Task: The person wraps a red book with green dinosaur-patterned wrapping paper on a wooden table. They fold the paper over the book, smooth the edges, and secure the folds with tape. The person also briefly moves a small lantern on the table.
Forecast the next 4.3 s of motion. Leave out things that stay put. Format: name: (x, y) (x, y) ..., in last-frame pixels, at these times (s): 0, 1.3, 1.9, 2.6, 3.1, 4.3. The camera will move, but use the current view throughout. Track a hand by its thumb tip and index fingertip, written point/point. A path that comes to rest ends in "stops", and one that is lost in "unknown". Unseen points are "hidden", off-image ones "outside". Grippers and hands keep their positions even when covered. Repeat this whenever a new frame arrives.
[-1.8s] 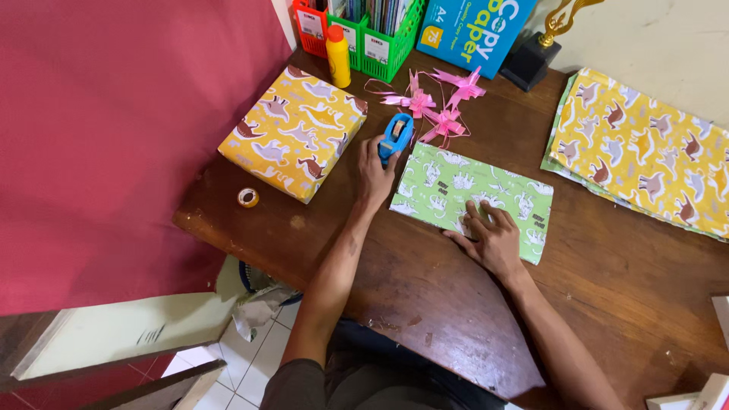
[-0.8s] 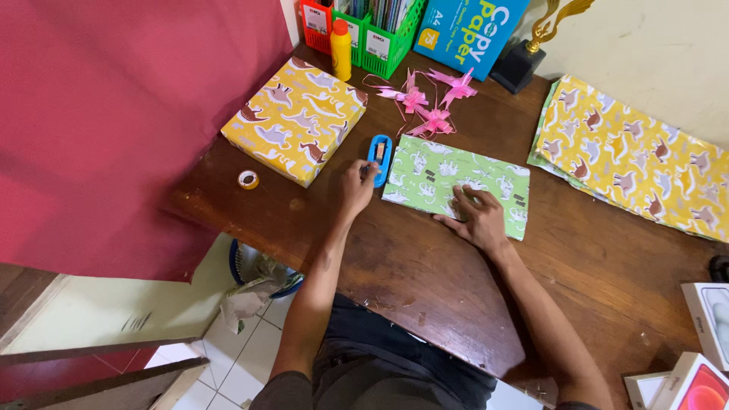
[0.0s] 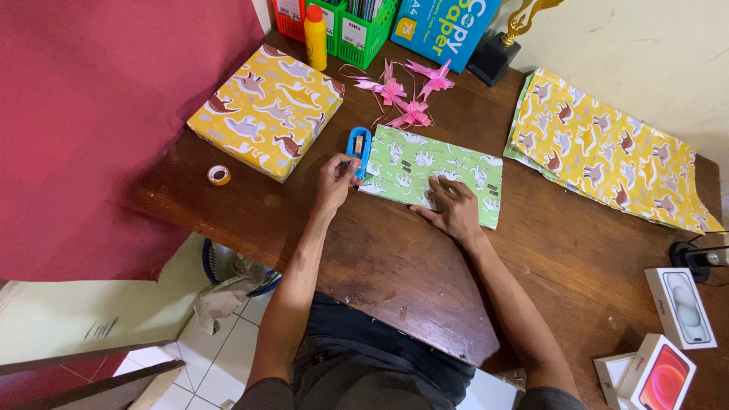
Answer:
left hand: (357, 162)/(359, 163) (357, 168)/(355, 181) (369, 183)/(362, 186) (432, 195)/(440, 166) (436, 197)/(445, 177) (434, 197)/(443, 165)
right hand: (413, 208)/(433, 178) (415, 205)/(433, 176) (416, 205)/(434, 177) (422, 211)/(440, 180) (446, 187)/(454, 170) (448, 193)/(449, 191)

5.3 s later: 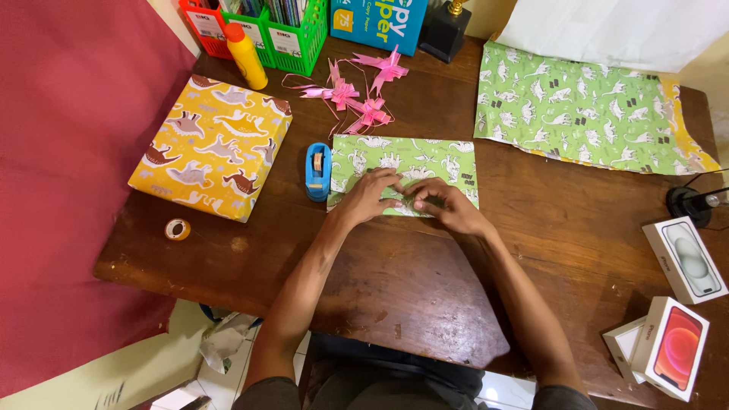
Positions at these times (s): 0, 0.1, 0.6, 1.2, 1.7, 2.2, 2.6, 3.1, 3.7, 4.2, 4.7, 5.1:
right hand: (415, 207)/(413, 205) (415, 210)/(413, 207) (410, 199)/(408, 193) (405, 197)/(408, 191) (406, 195)/(413, 192) (407, 190)/(421, 170) (405, 198)/(418, 180) (400, 205)/(419, 180) (402, 192)/(420, 178) (402, 203)/(417, 178) (401, 203)/(417, 174) (408, 185)/(422, 168)

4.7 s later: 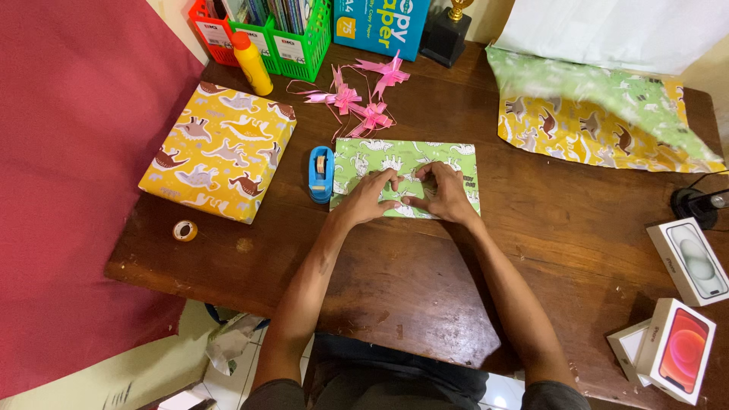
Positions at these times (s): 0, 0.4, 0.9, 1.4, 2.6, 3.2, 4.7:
small black wire lantern: (703, 203) (703, 203) (703, 203) (703, 203) outside outside outside
left hand: (398, 206)/(391, 187) (405, 202)/(397, 185) (410, 198)/(408, 175) (408, 188)/(413, 182) outside outside outside
right hand: (404, 204)/(420, 176) (410, 186)/(424, 170) (414, 177)/(430, 143) (442, 184)/(460, 161) outside outside outside

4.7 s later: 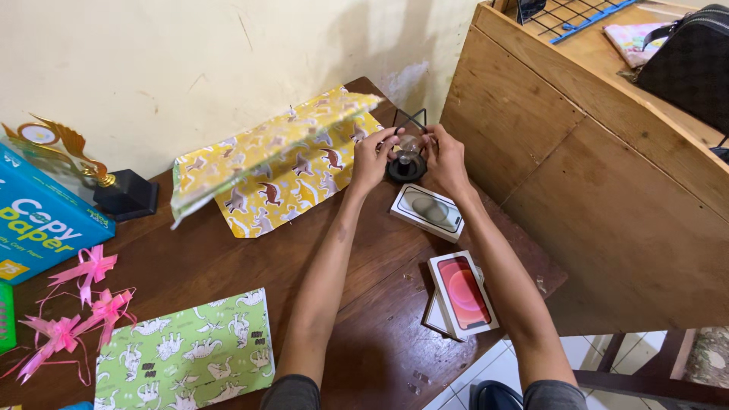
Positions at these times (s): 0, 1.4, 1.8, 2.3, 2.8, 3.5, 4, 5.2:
small black wire lantern: (407, 151) (407, 151) (407, 154) (410, 153) (376, 144) (352, 154) (354, 156) (341, 171)
left hand: (397, 138)/(401, 129) (396, 151)/(395, 146) (395, 160)/(388, 148) (403, 169)/(398, 159) (366, 160)/(355, 146) (346, 183)/(336, 168) (338, 189)/(336, 175) (215, 348)/(200, 320)
right hand: (425, 135)/(423, 131) (426, 144)/(426, 139) (407, 165)/(426, 136) (418, 159)/(423, 137) (383, 155)/(398, 129) (352, 173)/(376, 160) (351, 185)/(384, 162) (211, 353)/(199, 319)

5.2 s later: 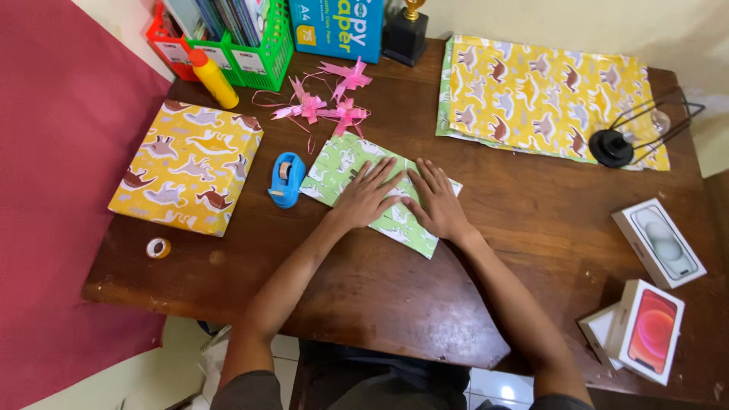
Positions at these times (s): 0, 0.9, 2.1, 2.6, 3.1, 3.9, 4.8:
left hand: (396, 199)/(398, 170) (370, 200)/(347, 166) (350, 188)/(341, 158) (389, 214)/(386, 185) (378, 205)/(369, 176) (386, 210)/(379, 183) (380, 225)/(369, 176)
right hand: (405, 199)/(411, 168) (398, 206)/(407, 178) (408, 197)/(422, 190) (396, 213)/(392, 194) (401, 209)/(398, 193) (398, 211)/(392, 195) (393, 212)/(390, 193)

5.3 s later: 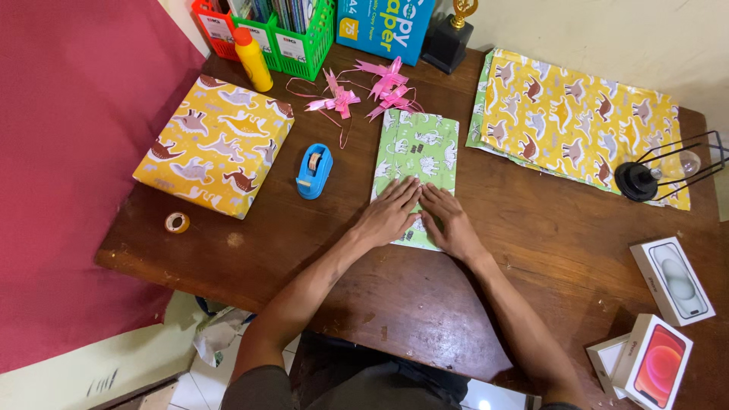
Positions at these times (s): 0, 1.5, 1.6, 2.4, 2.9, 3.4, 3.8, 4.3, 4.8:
book wrapped in green dinosaur paper: (413, 179) (418, 178) (417, 176) (416, 155) stops
left hand: (419, 216)/(418, 186) (425, 212)/(411, 170) (423, 210)/(406, 171) (424, 191)/(410, 158) (391, 199)/(373, 168) (376, 202)/(366, 205) (397, 199)/(378, 174) (398, 206)/(416, 196) (409, 217)/(418, 213)
right hand: (421, 215)/(419, 192) (433, 205)/(447, 180) (437, 202)/(458, 180) (429, 183)/(451, 159) (436, 204)/(453, 185) (425, 211)/(448, 188) (432, 213)/(452, 208) (444, 209)/(451, 213) (428, 213)/(433, 202)

